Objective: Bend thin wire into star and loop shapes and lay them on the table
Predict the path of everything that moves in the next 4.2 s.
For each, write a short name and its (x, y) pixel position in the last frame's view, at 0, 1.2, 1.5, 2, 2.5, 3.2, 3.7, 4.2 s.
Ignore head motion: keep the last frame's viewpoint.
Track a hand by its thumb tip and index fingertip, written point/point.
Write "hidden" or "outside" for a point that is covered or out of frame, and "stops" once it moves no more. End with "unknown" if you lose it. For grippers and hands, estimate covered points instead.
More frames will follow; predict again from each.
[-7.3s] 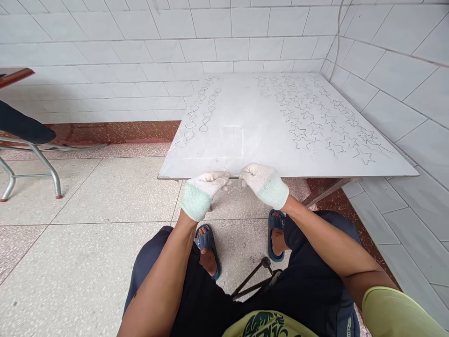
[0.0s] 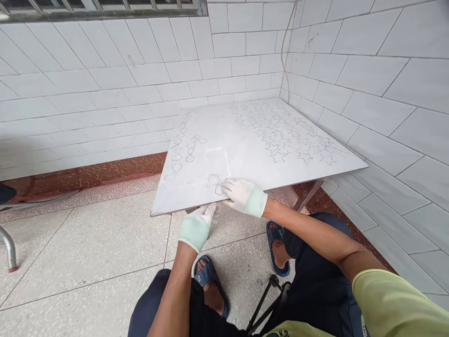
thin wire loop piece: (216, 184) (216, 190) (217, 192) (218, 195) (224, 195) (223, 200) (229, 204) (230, 207)
left hand: (217, 203)/(217, 215) (224, 200)/(221, 205) (225, 203)/(225, 208) (225, 205)/(225, 211) (228, 204)/(225, 215) (232, 206)/(232, 218) (224, 210)/(223, 199) (227, 209)/(229, 212)
right hand: (221, 201)/(221, 191) (226, 200)/(227, 200) (227, 199)/(232, 204) (235, 199)/(244, 209) (234, 206)/(241, 213) (235, 198)/(236, 205) (231, 208)/(238, 211) (231, 207)/(237, 213)

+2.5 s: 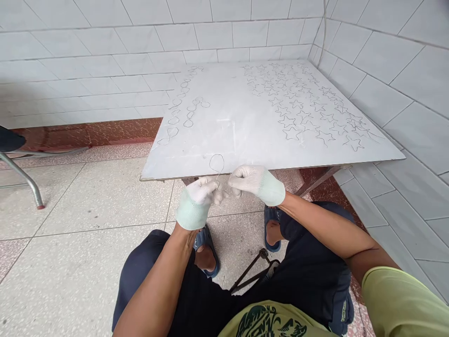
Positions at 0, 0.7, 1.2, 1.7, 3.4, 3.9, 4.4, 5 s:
thin wire loop piece: (217, 169) (216, 175) (223, 180) (224, 184) (226, 184) (228, 195) (227, 195) (228, 186)
left hand: (221, 180)/(216, 192) (225, 183)/(224, 195) (217, 186)/(218, 174) (221, 185)/(223, 188) (216, 190)/(220, 184) (226, 195)/(225, 195) (223, 190)/(224, 193) (225, 186)/(226, 188)
right hand: (228, 183)/(235, 192) (230, 175)/(231, 183) (225, 185)/(232, 190) (225, 184)/(231, 191) (233, 182)/(232, 190) (231, 192)/(232, 199) (233, 188)/(237, 198) (231, 180)/(222, 184)

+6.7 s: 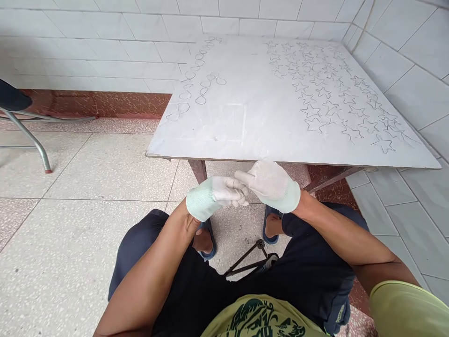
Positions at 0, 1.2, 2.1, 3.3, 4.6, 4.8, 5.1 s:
thin wire loop piece: (239, 185) (236, 180) (236, 182) (235, 180) (236, 174) (238, 177) (238, 179)
left hand: (245, 196)/(242, 195) (238, 181)/(231, 184) (232, 183)/(228, 186) (235, 179)/(229, 184) unknown
right hand: (244, 178)/(241, 179) (245, 181)/(237, 177) (239, 178)/(238, 186) (237, 176)/(239, 188) (241, 172)/(250, 184) (241, 174)/(250, 187) (243, 175)/(245, 184)

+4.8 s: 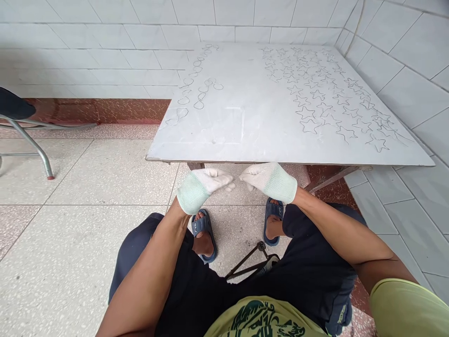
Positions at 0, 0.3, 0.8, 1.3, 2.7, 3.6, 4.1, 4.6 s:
left hand: (234, 179)/(230, 184) (234, 182)/(229, 186) (239, 176)/(232, 184) (235, 170)/(233, 178) (233, 169)/(232, 177) (237, 176)/(230, 183) (244, 182)/(238, 186) (243, 177)/(239, 185)
right hand: (239, 176)/(248, 188) (241, 177)/(243, 186) (241, 172)/(250, 185) (238, 168)/(233, 172) (235, 171)/(227, 173) (236, 170)/(235, 177) (239, 172)/(239, 179) (243, 169)/(241, 175)

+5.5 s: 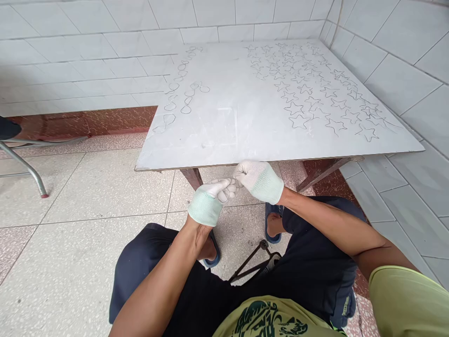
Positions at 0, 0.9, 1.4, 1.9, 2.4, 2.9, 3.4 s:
left hand: (234, 180)/(232, 190) (237, 181)/(234, 190) (232, 177)/(229, 191) (237, 184)/(238, 186) (227, 175)/(225, 181) stops
right hand: (239, 174)/(238, 182) (241, 178)/(239, 186) (233, 168)/(233, 178) (236, 175)/(237, 183) (229, 176)/(232, 181) (231, 179)/(232, 187) (233, 181)/(232, 191)

